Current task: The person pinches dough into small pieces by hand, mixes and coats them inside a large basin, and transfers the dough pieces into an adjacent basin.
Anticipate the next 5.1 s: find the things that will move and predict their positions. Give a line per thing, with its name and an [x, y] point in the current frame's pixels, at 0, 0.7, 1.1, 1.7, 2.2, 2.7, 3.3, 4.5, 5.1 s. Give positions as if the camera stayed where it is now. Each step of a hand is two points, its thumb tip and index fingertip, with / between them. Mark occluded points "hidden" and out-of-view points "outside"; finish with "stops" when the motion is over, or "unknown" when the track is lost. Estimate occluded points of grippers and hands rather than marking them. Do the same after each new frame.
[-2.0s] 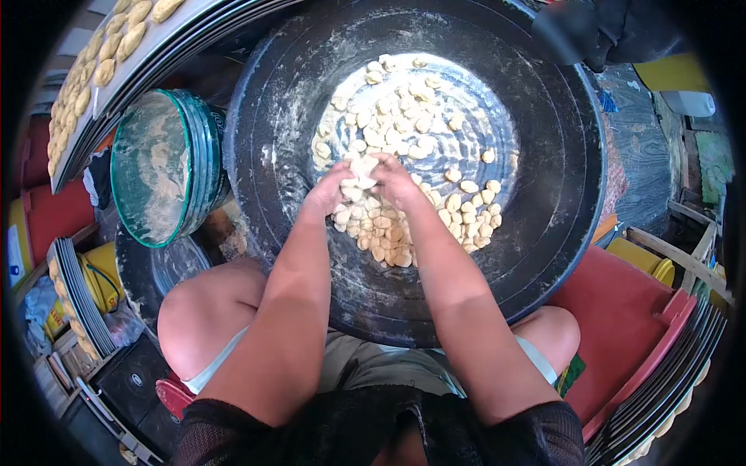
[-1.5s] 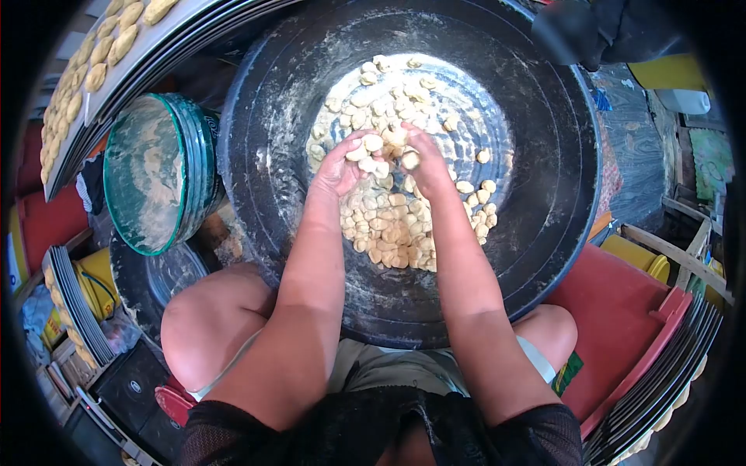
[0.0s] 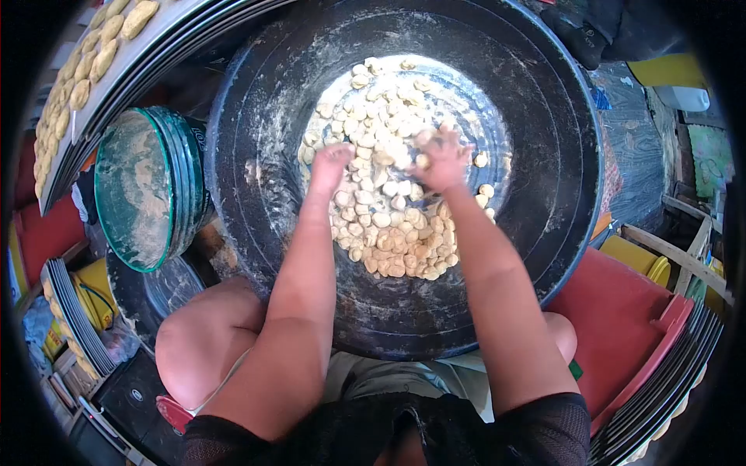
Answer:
small pale dough pieces: [387, 186] [391, 186] [370, 175] [380, 144] [389, 138] [378, 195] [380, 194] [412, 212] [385, 207]
left hand: [351, 150]/[350, 149] [343, 130]/[329, 117] [344, 125]/[356, 124] [370, 123]/[374, 124] [382, 141]/[386, 131] [318, 126]/[315, 114] [345, 87]/[337, 74] [388, 204]/[373, 181] [431, 233]/[413, 202]
right hand: [411, 168]/[421, 135] [430, 137]/[451, 107] [354, 153]/[354, 139] [390, 149]/[389, 124] [405, 116]/[400, 122] [368, 164]/[388, 135] [350, 143]/[365, 107] [441, 149]/[453, 125] [442, 186]/[459, 162]

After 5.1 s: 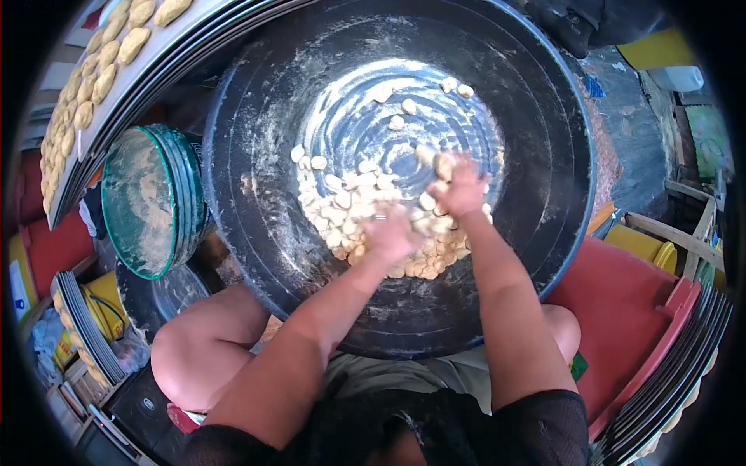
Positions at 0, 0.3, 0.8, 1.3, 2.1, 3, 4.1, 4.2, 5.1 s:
small pale dough pieces: [379, 210] [391, 210] [398, 211] [400, 217] [397, 170] [372, 214] [392, 212] [386, 217] [391, 182]
left hand: [425, 232]/[405, 202] [331, 187]/[322, 152] [368, 150]/[360, 145] [398, 203]/[386, 172] [377, 155]/[383, 157] [309, 150]/[304, 143] [335, 190]/[320, 167] [354, 205]/[339, 180] [377, 165]/[379, 155]
right hand: [434, 186]/[451, 161] [359, 246]/[363, 205] [441, 101]/[469, 94] [409, 240]/[396, 224] [404, 166]/[399, 146] [362, 149]/[371, 127] [359, 254]/[353, 232] [399, 204]/[395, 179] [452, 134]/[458, 124]

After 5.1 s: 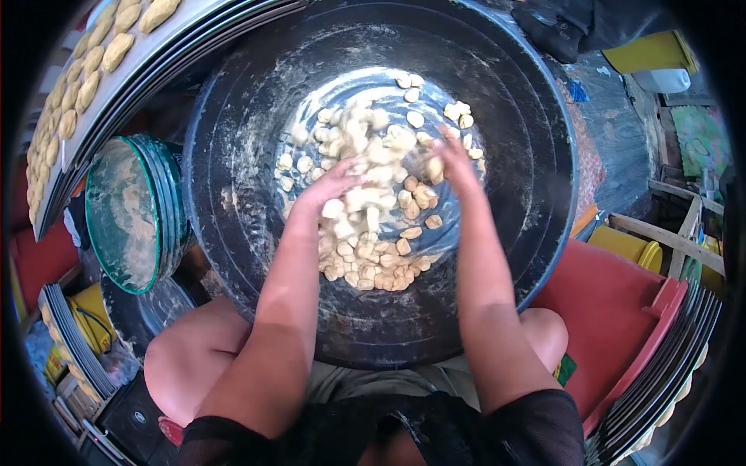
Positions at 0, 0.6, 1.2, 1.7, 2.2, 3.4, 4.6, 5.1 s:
small pale dough pieces: [373, 192] [376, 211] [368, 226] [348, 219] [369, 230] [362, 251] [373, 271] [372, 284]
left hand: [359, 175]/[361, 165] [343, 162]/[323, 148] [371, 163]/[367, 147] [324, 104]/[323, 110] [334, 186]/[322, 187] [332, 217]/[322, 217] [367, 259]/[365, 269] [376, 290]/[368, 269]
right hand: [433, 143]/[440, 132] [355, 267]/[332, 247] [376, 178]/[364, 177] [306, 146]/[304, 114] [379, 116]/[395, 101] [391, 232]/[403, 243] [414, 240]/[415, 250] [377, 276]/[381, 258]

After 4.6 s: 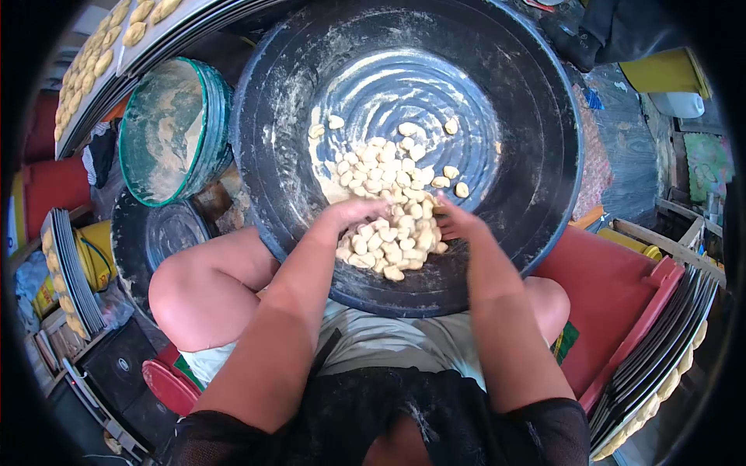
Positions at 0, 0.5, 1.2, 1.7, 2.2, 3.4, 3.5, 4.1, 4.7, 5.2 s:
small pale dough pieces: [389, 227] [388, 237] [397, 221] [79, 365] [256, 320] [388, 190] [390, 191] [372, 187] [379, 205] [385, 213]
left hand: [390, 204]/[385, 219] [396, 231]/[388, 219] [387, 251]/[387, 210] [91, 336]/[77, 279] [122, 264]/[119, 242] [396, 176]/[395, 162] [394, 177]/[395, 167] [346, 138]/[339, 123] [388, 196]/[372, 178] [363, 248]/[357, 198]
right hand: [433, 200]/[431, 215] [396, 226]/[398, 217] [397, 258]/[384, 220] [82, 339]/[78, 285] [187, 291]/[189, 260] [658, 338]/[651, 278] [635, 213]/[625, 174] [354, 181]/[364, 156] [380, 207]/[396, 186] [385, 240]/[399, 211]

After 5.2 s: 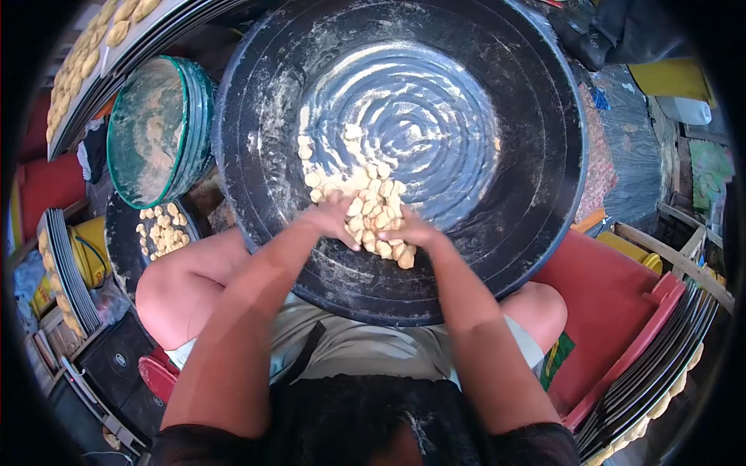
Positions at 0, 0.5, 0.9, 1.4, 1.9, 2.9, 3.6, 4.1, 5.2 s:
small pale dough pieces: [375, 216] [377, 216] [376, 222] [380, 208] [83, 306] [331, 215] [365, 217] [355, 236] [363, 256]
left hand: [353, 251]/[348, 198] [369, 247]/[355, 204] [360, 263]/[357, 209] [370, 226]/[369, 193] [109, 289]/[84, 253] [272, 159]/[275, 150] [336, 154]/[321, 135] [367, 200]/[360, 207] [374, 235]/[367, 233]
right hand: [375, 244]/[391, 212] [382, 225]/[393, 216] [379, 251]/[383, 217] [381, 223]/[383, 193] [110, 288]/[89, 225] [419, 173]/[439, 157] [385, 225]/[383, 222] [361, 206]/[354, 215] [362, 242]/[362, 233]

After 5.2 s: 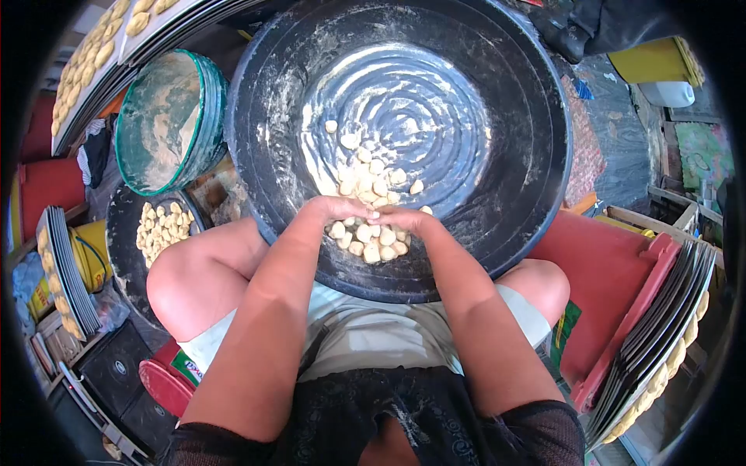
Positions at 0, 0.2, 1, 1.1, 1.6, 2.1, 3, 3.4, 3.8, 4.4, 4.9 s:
small pale dough pieces: [371, 235] [371, 234] [377, 226] [376, 229] [339, 203] [326, 242] [358, 189] [356, 190] [366, 200] [366, 206] [420, 175]
left hand: [379, 216]/[371, 219] [380, 216]/[370, 216] [378, 244]/[372, 225] [372, 255]/[375, 227] [344, 215]/[346, 184] [97, 284]/[91, 270] [354, 182]/[348, 181] [342, 173]/[345, 157] [370, 208]/[361, 196] [352, 225]/[362, 204] [347, 194]/[350, 179]
right hand: [368, 223]/[366, 219] [368, 224]/[365, 222] [375, 246]/[363, 230] [381, 255]/[374, 227] [346, 215]/[335, 189] [116, 270]/[120, 222] [365, 205]/[368, 202] [348, 195]/[361, 172] [366, 213]/[381, 194] [366, 227]/[368, 199] [416, 182]/[421, 166]

